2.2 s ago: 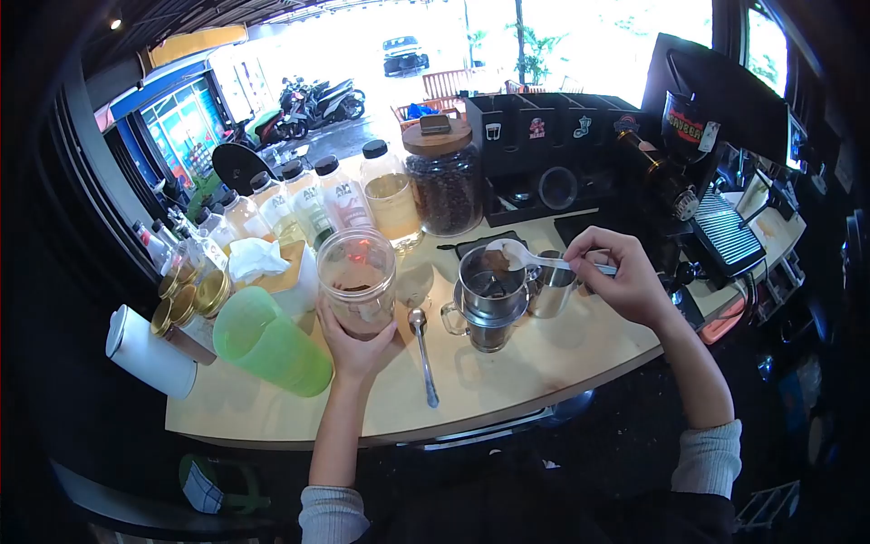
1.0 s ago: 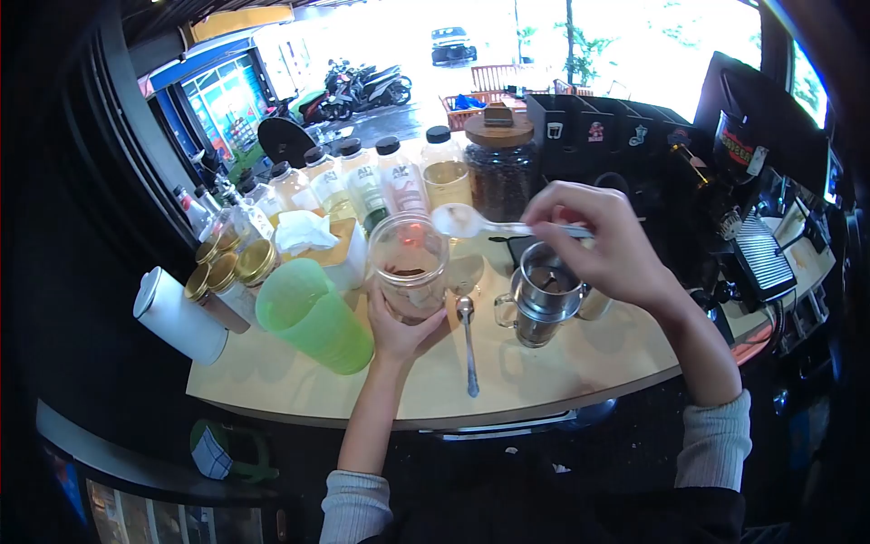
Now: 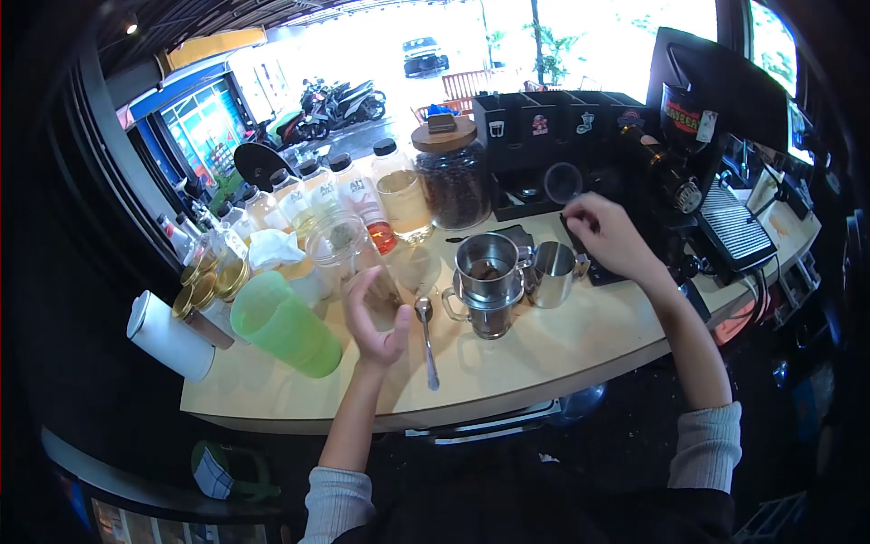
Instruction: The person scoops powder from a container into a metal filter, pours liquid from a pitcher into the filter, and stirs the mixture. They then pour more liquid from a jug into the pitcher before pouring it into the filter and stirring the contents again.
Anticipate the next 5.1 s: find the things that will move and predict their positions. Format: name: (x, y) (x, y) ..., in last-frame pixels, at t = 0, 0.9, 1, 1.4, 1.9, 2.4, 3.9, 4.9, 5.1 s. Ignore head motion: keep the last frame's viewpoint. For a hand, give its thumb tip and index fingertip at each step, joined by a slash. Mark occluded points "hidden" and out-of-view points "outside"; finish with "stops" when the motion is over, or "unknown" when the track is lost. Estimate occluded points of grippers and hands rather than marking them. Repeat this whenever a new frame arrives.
small steel pitcher: (552, 273) (567, 233) (563, 220) (525, 201) (419, 188) (357, 346) (347, 358) stops
green plastic jug: (284, 324) (284, 324) (284, 324) (284, 324) (284, 324) (288, 322) (266, 328) (256, 328) (255, 327)
left hand: (418, 312)/(364, 268) (485, 313)/(461, 258) (485, 316)/(462, 260) (488, 316)/(466, 257) (408, 323)/(384, 282) (232, 325)/(248, 310) (248, 311)/(243, 292) (238, 312)/(230, 294) (237, 312)/(227, 295)
right hand: (573, 223)/(571, 217) (595, 216)/(599, 224) (592, 196)/(598, 205) (551, 177)/(560, 179) (457, 142)/(469, 151) (371, 319)/(377, 324) (372, 347)/(369, 351) (368, 345)/(371, 357) (368, 345)/(370, 358)

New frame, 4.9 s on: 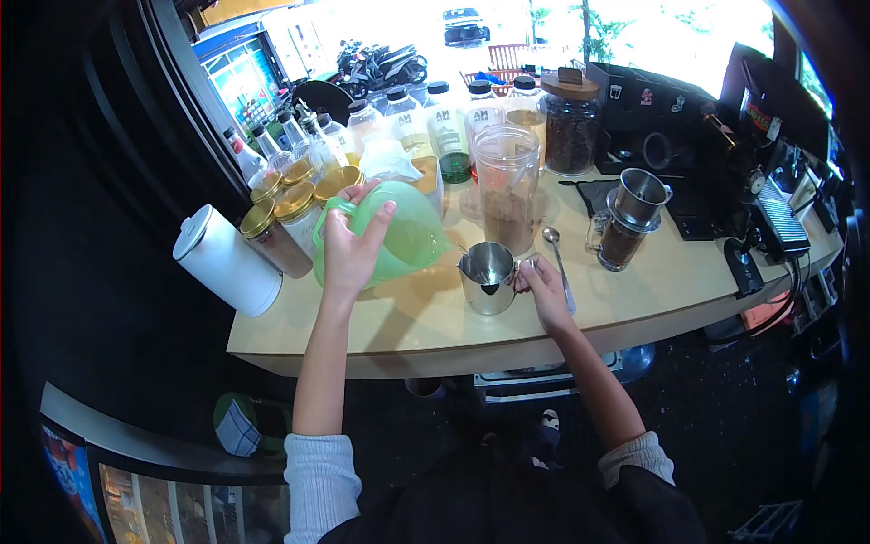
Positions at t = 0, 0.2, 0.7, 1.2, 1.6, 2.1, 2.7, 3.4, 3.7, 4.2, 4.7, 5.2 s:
small steel pitcher: (488, 276) (488, 277) (488, 277) (487, 278) (488, 278) (488, 278) (488, 278) (488, 277) (488, 278) (488, 278) (509, 286) (649, 254)
right hand: (522, 261)/(521, 274) (522, 260)/(520, 275) (521, 261)/(521, 275) (522, 262)/(522, 276) (521, 261)/(521, 275) (522, 263)/(515, 273) (523, 263)/(516, 273) (523, 264)/(515, 274) (522, 264)/(515, 276) (522, 264)/(523, 279) (542, 270)/(544, 283) (684, 245)/(686, 252)

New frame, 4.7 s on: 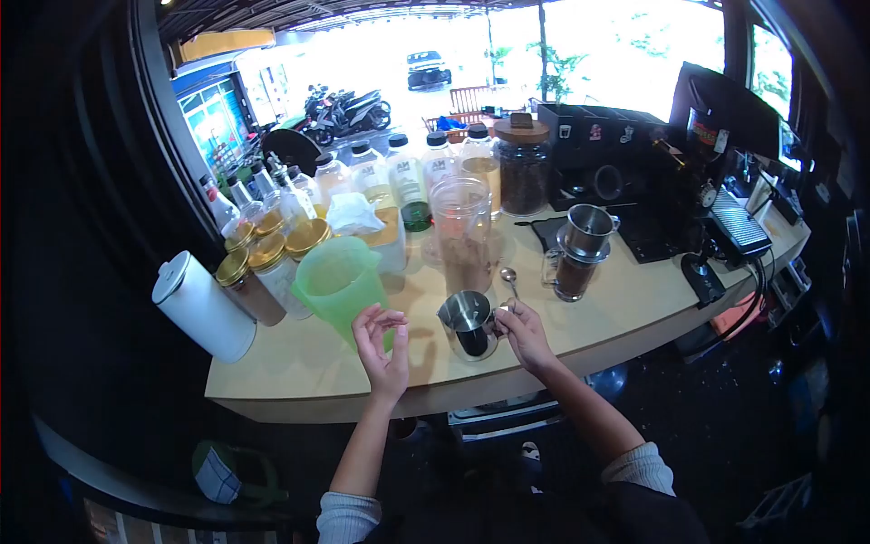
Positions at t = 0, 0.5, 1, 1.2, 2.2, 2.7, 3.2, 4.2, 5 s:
small steel pitcher: (469, 325) (596, 282) (662, 199) (643, 186) (623, 190) (628, 184) (623, 178) stops
left hand: (401, 328)/(376, 304) (533, 263)/(517, 233) (578, 247)/(548, 207) (582, 263)/(554, 220) unknown
right hand: (498, 307)/(501, 320) (629, 269)/(632, 275) (685, 186)/(691, 193) (662, 169)/(670, 177) (630, 174)/(645, 176) (635, 168)/(646, 169) (630, 162)/(640, 164) stops

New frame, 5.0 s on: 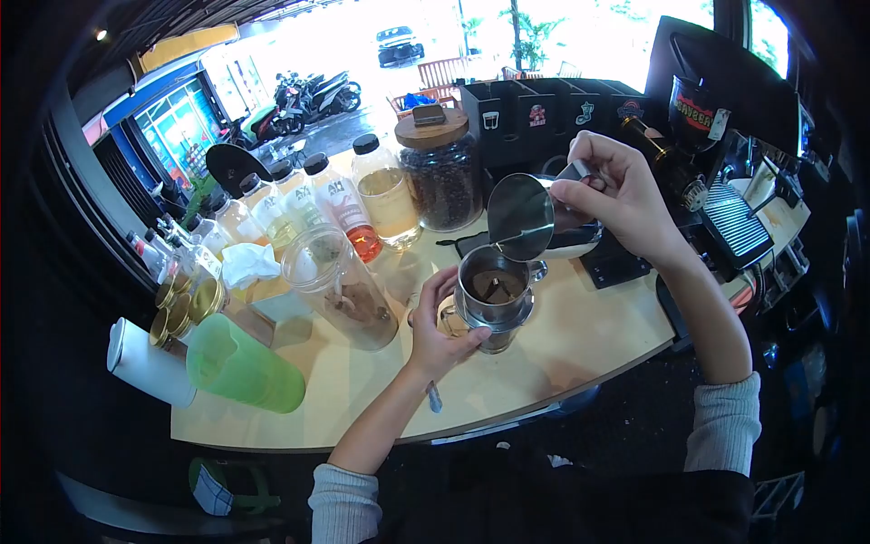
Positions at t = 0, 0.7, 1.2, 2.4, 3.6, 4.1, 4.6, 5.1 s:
small steel pitcher: (538, 218) (531, 209) (549, 216) (568, 221) (555, 296) (558, 288) stops
long metal spoon: (432, 392) (432, 392) (432, 392) (432, 392) (418, 364) (525, 310) (550, 310) (505, 295)
right hand: (555, 186)/(577, 184) (541, 181)/(567, 182) (563, 188)/(591, 187) (585, 194)/(605, 196) (582, 287)/(588, 280) (551, 382)/(524, 368) (545, 318)/(543, 297) (531, 340)/(513, 320)

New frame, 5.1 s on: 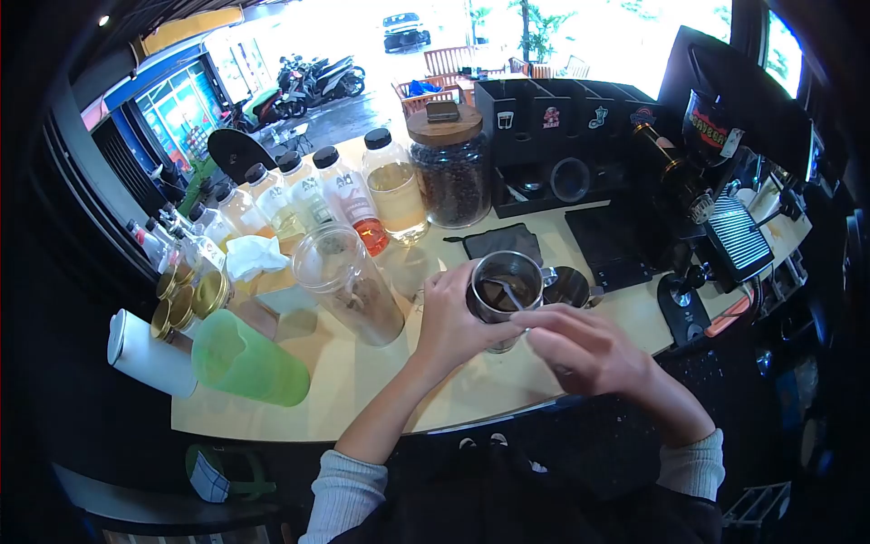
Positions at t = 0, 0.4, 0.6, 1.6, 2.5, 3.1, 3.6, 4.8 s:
long metal spoon: (519, 305) (530, 287) (520, 304) (560, 294) (580, 277) (576, 241) (580, 237) (547, 300)
metal coffee filter: (506, 287) (507, 290) (507, 289) (506, 277) (500, 276) (503, 281) (500, 269) (503, 273)
left hand: (522, 321)/(488, 267) (523, 322)/(490, 268) (522, 321)/(490, 268) (522, 317)/(506, 241) (507, 316)/(507, 237) (508, 325)/(510, 239) (508, 312)/(507, 230) (518, 309)/(494, 237)
right hand: (542, 350)/(528, 333) (551, 332)/(539, 318) (550, 345)/(532, 333) (584, 332)/(582, 322) (614, 278)/(599, 282) (597, 223)/(585, 242) (593, 232)/(567, 239) (570, 341)/(554, 322)

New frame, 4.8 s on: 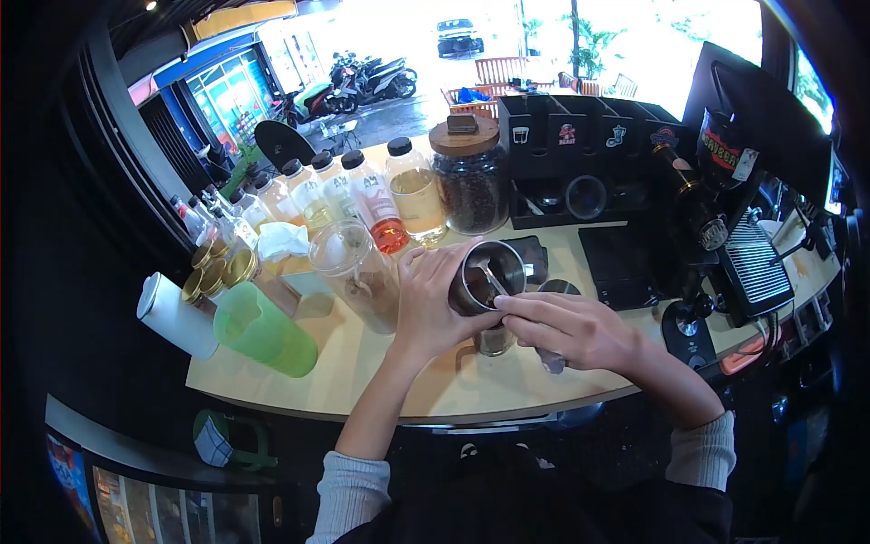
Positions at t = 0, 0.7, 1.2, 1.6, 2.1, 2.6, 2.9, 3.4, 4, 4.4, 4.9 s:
long metal spoon: (510, 302) (514, 292) (521, 297) (522, 294) (516, 311) (522, 319) (529, 318) (544, 303) (547, 282) (549, 273) (553, 257)
left hand: (498, 311)/(477, 242) (501, 308)/(481, 239) (509, 309)/(482, 242) (506, 308)/(474, 245) (505, 311)/(476, 243) (504, 312)/(476, 239) (502, 315)/(479, 241) (493, 320)/(480, 244) (488, 327)/(489, 254) (487, 327)/(493, 254) (497, 323)/(475, 249)
right hand: (535, 347)/(517, 324) (528, 342)/(519, 315) (527, 347)/(521, 317) (531, 354)/(526, 329) (532, 357)/(527, 333) (530, 350)/(523, 328) (535, 343)/(528, 325) (555, 312)/(541, 308) (564, 268)/(555, 292) (547, 253)/(539, 285) (555, 245)/(539, 256)

